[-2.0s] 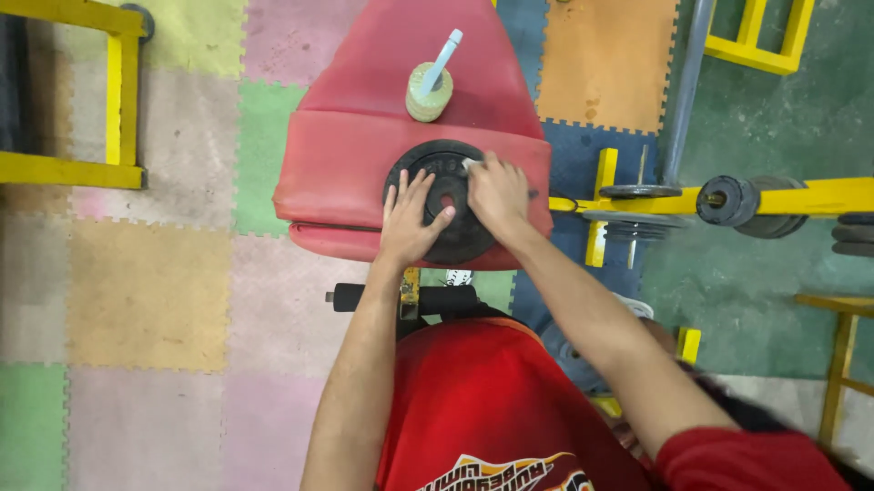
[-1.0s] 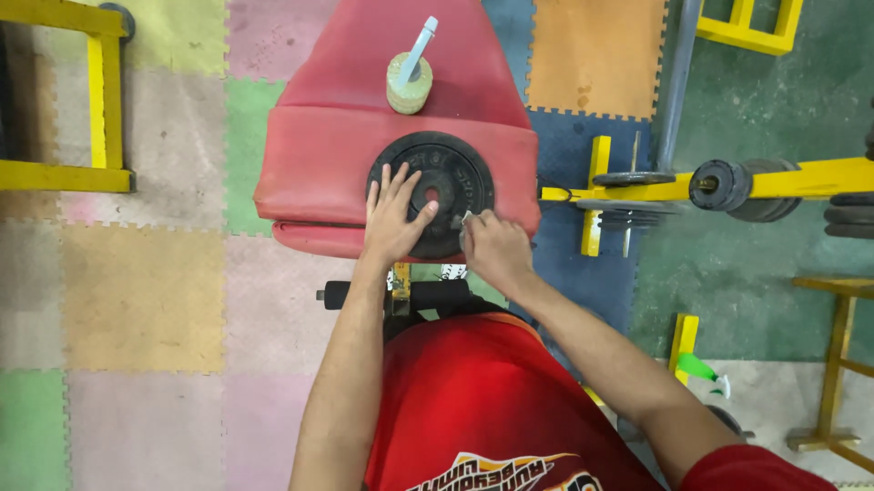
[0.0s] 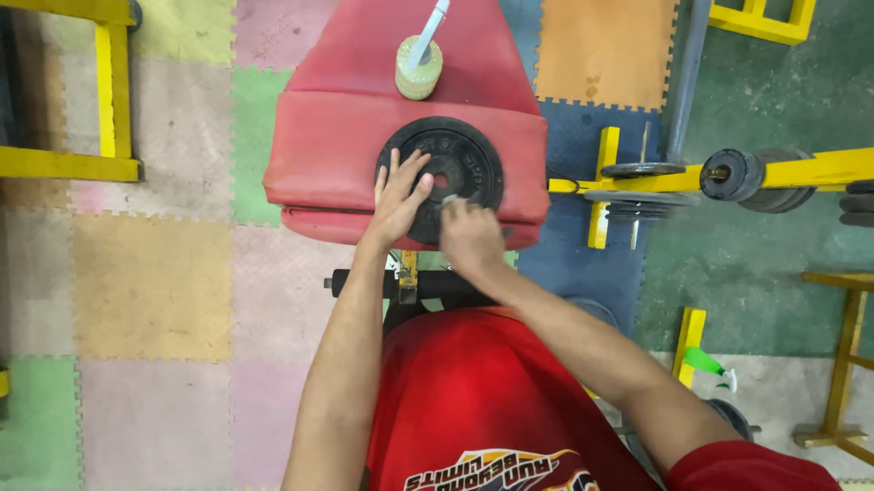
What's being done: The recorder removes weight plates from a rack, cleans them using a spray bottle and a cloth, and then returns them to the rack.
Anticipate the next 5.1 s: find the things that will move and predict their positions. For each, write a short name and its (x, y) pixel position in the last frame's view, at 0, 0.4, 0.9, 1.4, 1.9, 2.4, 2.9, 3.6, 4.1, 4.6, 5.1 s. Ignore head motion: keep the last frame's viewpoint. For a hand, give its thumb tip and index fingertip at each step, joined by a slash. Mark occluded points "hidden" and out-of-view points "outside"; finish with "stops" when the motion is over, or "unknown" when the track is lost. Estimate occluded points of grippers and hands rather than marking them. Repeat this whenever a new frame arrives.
dark red cleaning cloth: (452, 203) (456, 205) (442, 210) (414, 174) (408, 151) (410, 143) (404, 155) (451, 130) (477, 167) (446, 132) (431, 142)
left hand: (430, 180)/(427, 156) (421, 176)/(426, 156) (402, 174)/(411, 153) (356, 174)/(374, 153) (366, 171)/(382, 153) (374, 174)/(384, 157) (396, 194)/(384, 154) (439, 209)/(392, 149) (439, 210)/(392, 152) (438, 212)/(392, 153) (437, 219)/(389, 153)
right hand: (448, 223)/(449, 210) (461, 217)/(460, 206) (438, 237)/(432, 225) (413, 205)/(406, 190) (398, 171)/(402, 164) (403, 161)/(405, 150) (401, 185)/(400, 170) (444, 137)/(453, 128) (475, 176)/(479, 168) (448, 144)/(453, 133) (438, 161)/(435, 151)

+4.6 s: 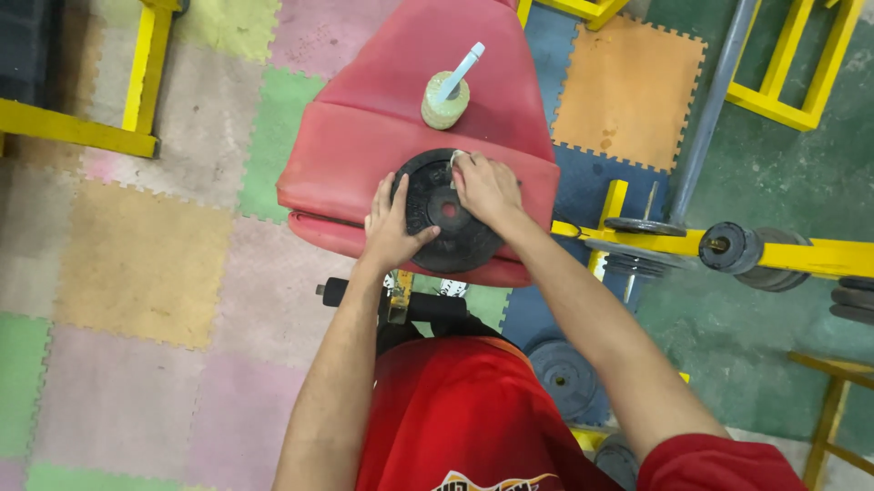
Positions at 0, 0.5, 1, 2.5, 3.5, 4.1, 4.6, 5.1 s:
black weight plate: (448, 210) (446, 209) (446, 206) (445, 206) (479, 225) (689, 306) (809, 384) (822, 382)
dark red cleaning cloth: (457, 161) (442, 168) (444, 179) (516, 134) stops
left hand: (438, 235)/(403, 174) (436, 242)/(401, 172) (435, 244)/(403, 173) (443, 232)/(404, 184) (441, 204)/(453, 204) (681, 284)/(664, 265) (847, 377)/(799, 343) (845, 378)/(786, 342)
right hand: (457, 173)/(463, 163) (445, 188)/(444, 178) (444, 198)/(447, 189) (485, 156)/(483, 141) (528, 223)/(545, 211) (785, 356)/(819, 357) outside outside

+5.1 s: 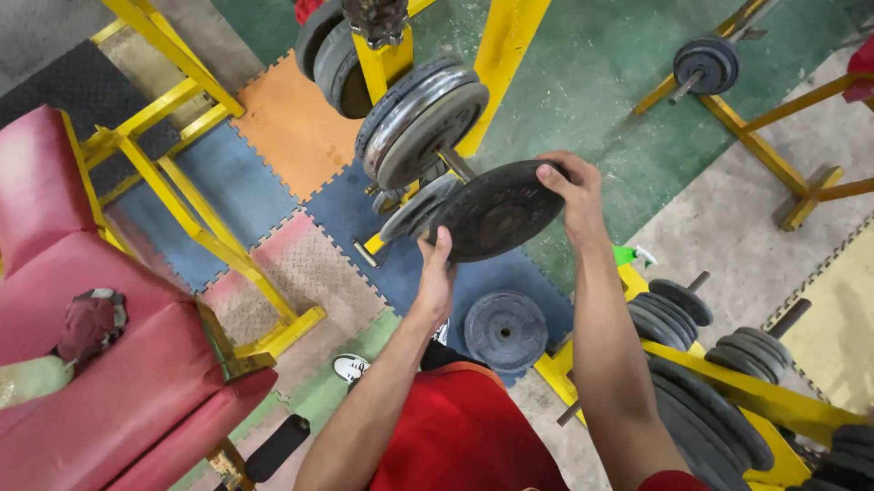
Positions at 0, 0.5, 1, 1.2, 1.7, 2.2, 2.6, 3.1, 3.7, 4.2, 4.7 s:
black weight plate: (500, 210) (506, 210) (451, 170) (445, 164) (447, 156) (363, 187) stops
grey weight plate: (430, 221) (430, 221) (430, 221) (430, 221) (430, 221) (430, 221) (430, 221) (428, 252) (432, 250) (446, 260) (431, 293)
left hand: (442, 232)/(431, 224) (419, 246)/(453, 224) (351, 222)/(390, 190) (348, 218)/(384, 187) (363, 210)/(377, 186) (363, 264)/(378, 252) (381, 278)/(395, 274) (407, 284)/(416, 284) (422, 277)/(429, 274) (420, 278)/(426, 277) (411, 296)/(413, 297)
right hand: (542, 172)/(540, 166) (581, 142)/(555, 140) (532, 85)/(530, 44) (522, 72)/(513, 34) (482, 126)/(486, 82) (411, 249)/(407, 240) (429, 282)/(424, 252) (443, 262)/(431, 246) (438, 248)/(435, 243) (459, 257)/(457, 253) (452, 299)/(456, 288)

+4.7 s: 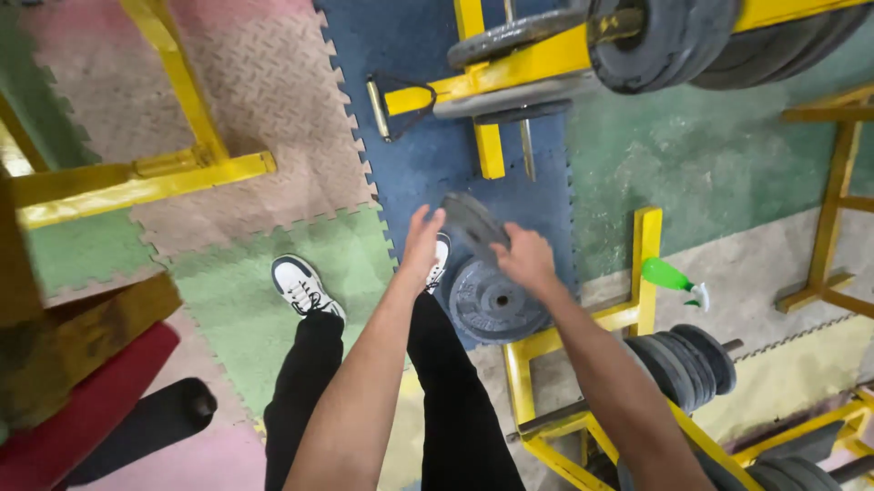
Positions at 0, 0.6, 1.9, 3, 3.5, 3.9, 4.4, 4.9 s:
grey weight plate: (477, 228) (215, 454) hidden hidden hidden hidden hidden hidden
left hand: (443, 215)/(433, 209) (191, 306)/(182, 293) outside outside outside unknown
right hand: (497, 248)/(508, 235) (409, 311)/(401, 233) outside outside outside outside outside outside

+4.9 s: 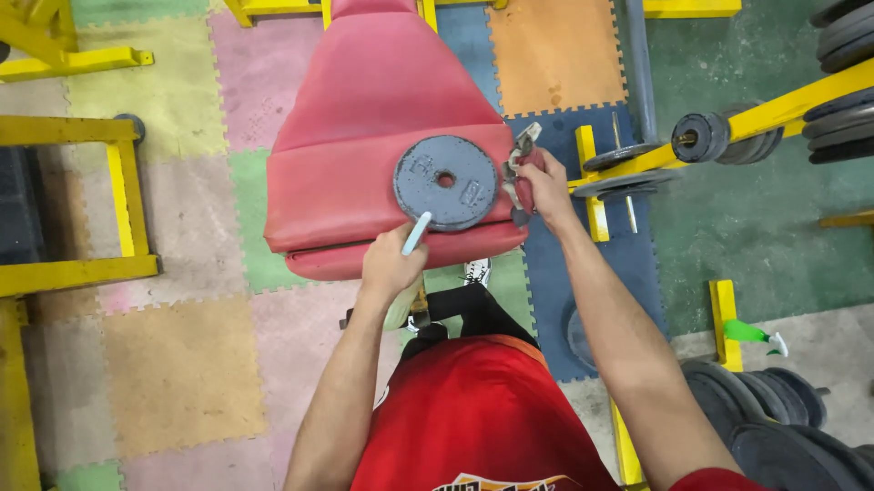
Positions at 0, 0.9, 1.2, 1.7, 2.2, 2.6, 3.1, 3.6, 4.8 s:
grey weight plate: (445, 183) (445, 183) (445, 183) (445, 183) (435, 181) (424, 188) (424, 190) (422, 190) (436, 189)
dark red cleaning cloth: (523, 170) (459, 181) (459, 179) (462, 176) (444, 168) (397, 205) (404, 186) (400, 192) (404, 214)
pale yellow spray bottle with light blue nozzle: (404, 280) (441, 129) (440, 91) (419, 99) (394, 107) stops
left hand: (420, 244)/(421, 228) (438, 142)/(411, 94) (444, 113)/(418, 56) (426, 116)/(398, 89) (423, 227)/(381, 170) (419, 246)/(360, 187) (426, 246)/(368, 184) (423, 247)/(364, 185) (423, 253)/(359, 185)
right hand: (519, 166)/(517, 156) (456, 197)/(442, 167) (462, 202)/(444, 168) (464, 203)/(449, 165) (443, 182)/(448, 151) (397, 223)/(392, 191) (407, 201)/(410, 168) (408, 205)/(407, 173) (405, 236)/(394, 200)

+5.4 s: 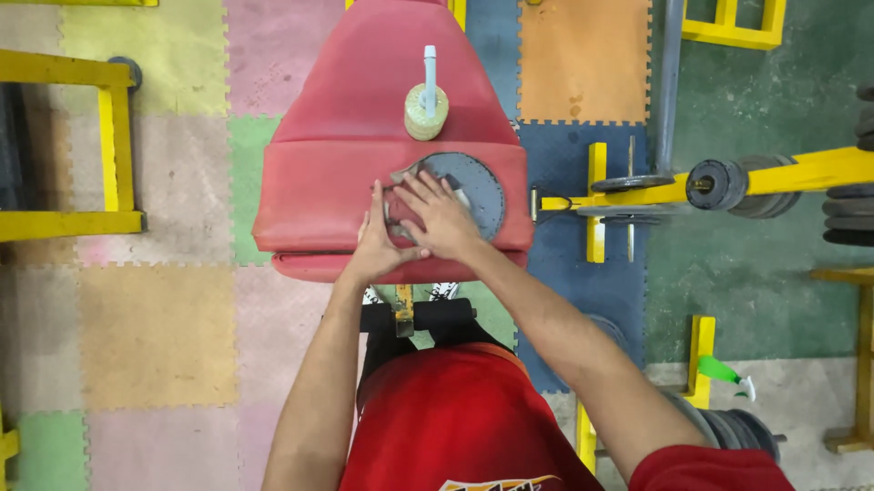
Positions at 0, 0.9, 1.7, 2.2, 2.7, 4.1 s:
dark red cleaning cloth: (412, 205) (465, 183) (467, 233) (469, 228) (441, 236) (490, 215)
left hand: (429, 253)/(373, 181) (426, 252)/(383, 188) (426, 254)/(387, 189) (425, 255)/(389, 191) (423, 251)/(387, 189) (455, 270)/(463, 217)
right hand: (410, 219)/(403, 182) (462, 197)/(463, 163) (468, 255)/(468, 222) (472, 251)/(469, 219) (439, 261)/(433, 222) (487, 227)/(496, 192)

